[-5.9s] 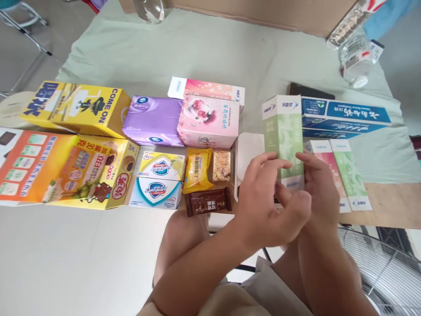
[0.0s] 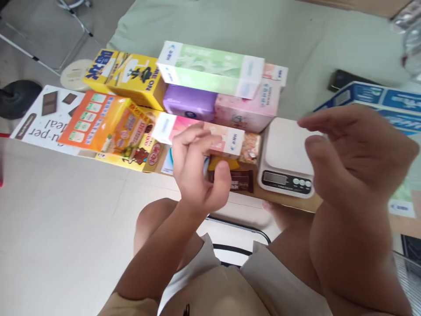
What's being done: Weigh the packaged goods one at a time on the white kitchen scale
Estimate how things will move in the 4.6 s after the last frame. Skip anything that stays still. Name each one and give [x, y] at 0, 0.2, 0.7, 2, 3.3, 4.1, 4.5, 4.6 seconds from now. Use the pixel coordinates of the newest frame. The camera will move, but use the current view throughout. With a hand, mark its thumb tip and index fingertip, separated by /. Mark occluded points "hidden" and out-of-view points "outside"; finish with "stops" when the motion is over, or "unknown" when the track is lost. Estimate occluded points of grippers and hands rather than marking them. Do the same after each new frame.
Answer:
green and white toothpaste box: [401, 197] [415, 183] outside [334, 140] [205, 183] [199, 167] [192, 162] [193, 162]
left hand: [222, 167]/[226, 142] [283, 209]/[307, 197] [403, 198]/[377, 176] [306, 164]/[295, 138] unknown

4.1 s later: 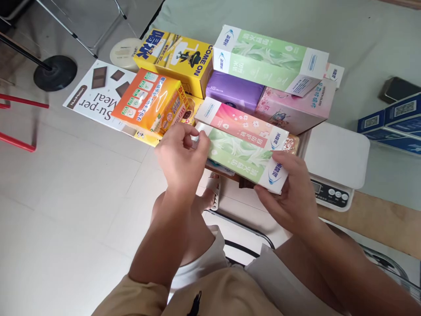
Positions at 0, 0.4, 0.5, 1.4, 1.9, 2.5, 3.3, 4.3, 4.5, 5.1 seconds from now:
green and white toothpaste box: [240, 157] [232, 152] [233, 152] [232, 143] stops
blue Yunnan Baiyao toothpaste box: [403, 111] [403, 111] [403, 111] [403, 111] outside outside [344, 153] [362, 138] [408, 104] [223, 105]
left hand: [199, 136]/[197, 140] [218, 142]/[209, 163] [219, 144]/[206, 169] outside/[410, 225] outside outside [363, 183]/[380, 147] [370, 201]/[389, 158] [407, 195]/[388, 152] [239, 104]/[204, 95]
right hand: [255, 187]/[270, 157] [252, 177]/[260, 160] [254, 177]/[261, 161] outside outside outside [409, 143]/outside [382, 159]/[411, 131] [416, 169]/outside [286, 195]/[301, 125]

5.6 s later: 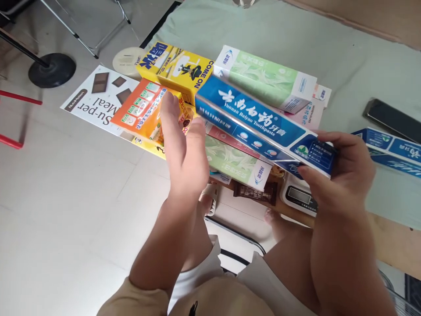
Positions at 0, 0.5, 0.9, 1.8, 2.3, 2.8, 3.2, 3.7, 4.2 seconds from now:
blue Yunnan Baiyao toothpaste box: [263, 125] [247, 125] [248, 123] [251, 118] stops
blue Yunnan Baiyao toothpaste box: [395, 152] [395, 152] [395, 152] [389, 145] outside [272, 171] [247, 155] [236, 147] [233, 147]
left hand: [199, 125]/[177, 91] [206, 119]/[197, 103] [210, 125]/[205, 112] [370, 153]/[398, 136] outside [250, 199]/[258, 151] [229, 176]/[206, 149] [223, 174]/[225, 172] [215, 170]/[205, 156]
right hand: [291, 167]/[313, 140] [276, 160]/[277, 141] [286, 160]/[293, 134] outside/[402, 173] outside [293, 216]/[318, 193] [263, 196]/[299, 166] [271, 189]/[307, 185] [298, 192]/[317, 178]

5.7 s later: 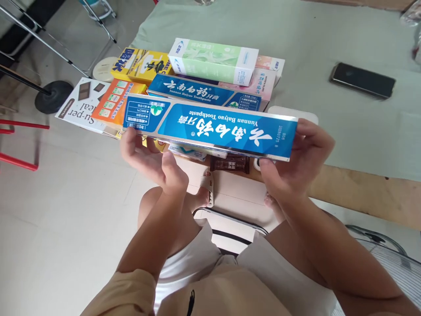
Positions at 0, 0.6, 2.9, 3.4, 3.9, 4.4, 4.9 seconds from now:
blue Yunnan Baiyao toothpaste box: [210, 127] [198, 130] [306, 125] [294, 125] [295, 125] [365, 133] [389, 146]
left hand: [171, 157]/[134, 130] [159, 139]/[144, 122] [301, 206]/[289, 157] [276, 189]/[268, 152] [288, 188]/[277, 144] [350, 169]/[343, 123] [389, 170]/[375, 132]
right hand: [258, 160]/[284, 135] [237, 155]/[253, 136] [354, 105]/[356, 96] [357, 114]/[353, 104] [354, 110]/[352, 98] outside outside

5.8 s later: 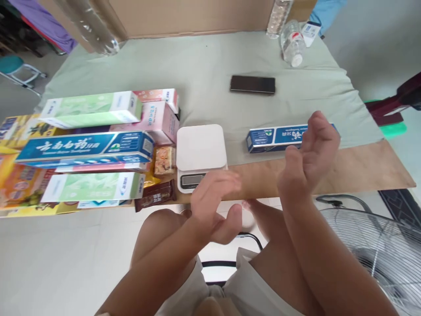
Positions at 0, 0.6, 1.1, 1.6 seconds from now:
blue Yunnan Baiyao toothpaste box: [86, 147] [106, 153] [88, 155] [186, 147]
left hand: [239, 204]/[244, 191] [50, 168]/[17, 154] outside [190, 232]/[155, 185]
right hand: [287, 151]/[311, 120] [146, 176]/[130, 151] [138, 187]/[128, 155] [224, 128]/[224, 116]

